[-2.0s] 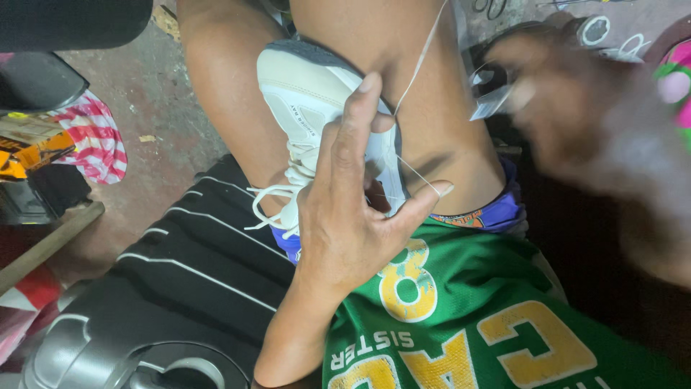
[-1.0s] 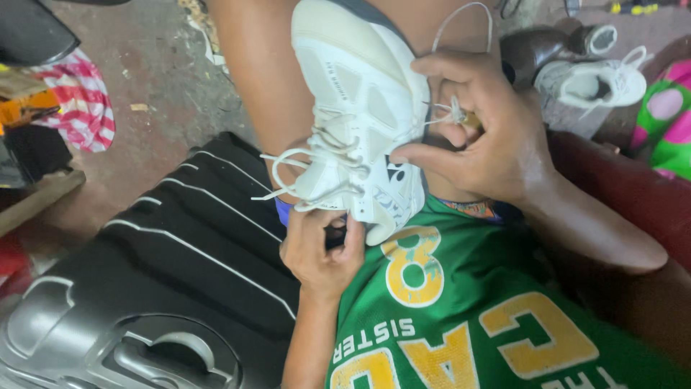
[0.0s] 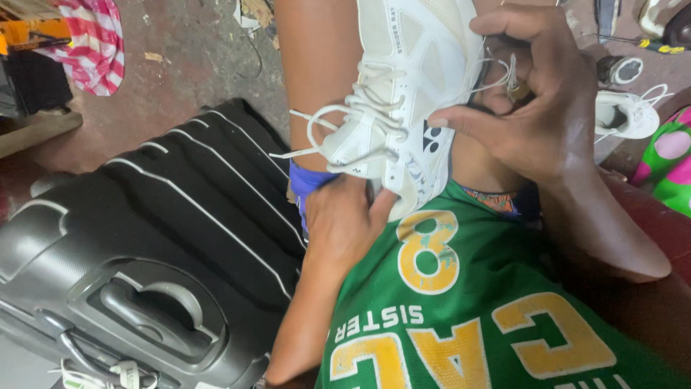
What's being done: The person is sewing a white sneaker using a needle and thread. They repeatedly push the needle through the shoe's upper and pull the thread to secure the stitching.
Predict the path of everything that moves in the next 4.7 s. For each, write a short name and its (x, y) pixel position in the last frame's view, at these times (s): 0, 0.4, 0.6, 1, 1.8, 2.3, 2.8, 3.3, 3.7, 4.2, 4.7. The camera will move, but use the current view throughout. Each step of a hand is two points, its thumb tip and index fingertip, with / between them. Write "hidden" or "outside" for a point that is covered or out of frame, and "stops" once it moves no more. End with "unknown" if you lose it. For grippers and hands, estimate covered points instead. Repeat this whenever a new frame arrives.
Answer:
white Yonex sneaker: (408, 97) (413, 93) (401, 97) (400, 97) (391, 86) (396, 86) (402, 79) (398, 86) (401, 86) (386, 91) (394, 89)
wooden-handled stitching awl: (515, 84) (509, 99) (501, 102) (503, 103) (590, 85) (579, 86) (478, 86) (494, 56) outside (564, 121) (540, 106)
white sewing thread: (491, 78) (478, 93) (468, 97) (477, 96) (510, 69) (515, 89) (512, 66) (508, 42) (504, 20) (505, 49) (528, 27)
left hand: (380, 188)/(362, 186) (269, 203)/(280, 220) (277, 202)/(279, 206) (384, 166)/(388, 150) (369, 151)/(365, 135) (375, 163)/(372, 141) (389, 160)/(385, 133) (384, 166)/(385, 144) (377, 196)/(389, 149) (383, 173)/(376, 109) (390, 171)/(387, 116)
right hand: (439, 119)/(490, 34) (437, 119)/(490, 38) (431, 127)/(481, 43) (431, 127)/(482, 34) (496, 134)/(557, 3) (557, 98)/(555, 105) (445, 72)/(457, 90) (460, 32)/(465, 69) outside/(543, 33) (537, 96)/(524, 75) (516, 91)/(502, 67)

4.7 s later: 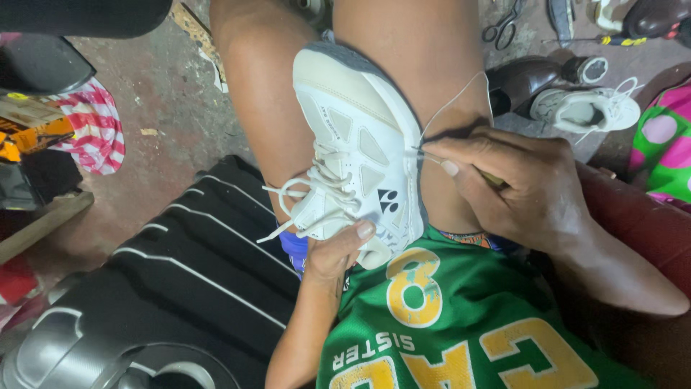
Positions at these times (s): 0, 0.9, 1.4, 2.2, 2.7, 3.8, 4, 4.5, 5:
white Yonex sneaker: (356, 153) (353, 160) (392, 136) (368, 147) (361, 161) (341, 161) (333, 158) (347, 115) (334, 124)
wooden-handled stitching awl: (475, 171) (440, 157) (455, 151) (482, 140) (425, 145) (534, 101) (523, 133) (519, 141) (514, 150)
white sewing thread: (448, 106) (445, 133) (443, 146) hidden hidden (437, 122) (435, 131) (446, 107) (433, 165)
left hand: (365, 231)/(357, 175) (365, 247)/(367, 217) (282, 272)/(259, 256) (356, 213)/(370, 218) (358, 191)/(361, 159) (326, 266)/(330, 245) (277, 251)/(254, 230) (410, 150)/(403, 131) (433, 174)/(429, 77)
right hand: (451, 159)/(434, 142) (415, 152)/(426, 143) (452, 135)/(460, 137) (446, 158)/(445, 143) (439, 162)/(439, 142) (462, 112)/(511, 101) (468, 150)/(530, 132) (434, 181)/(437, 138) (454, 176)/(454, 163)

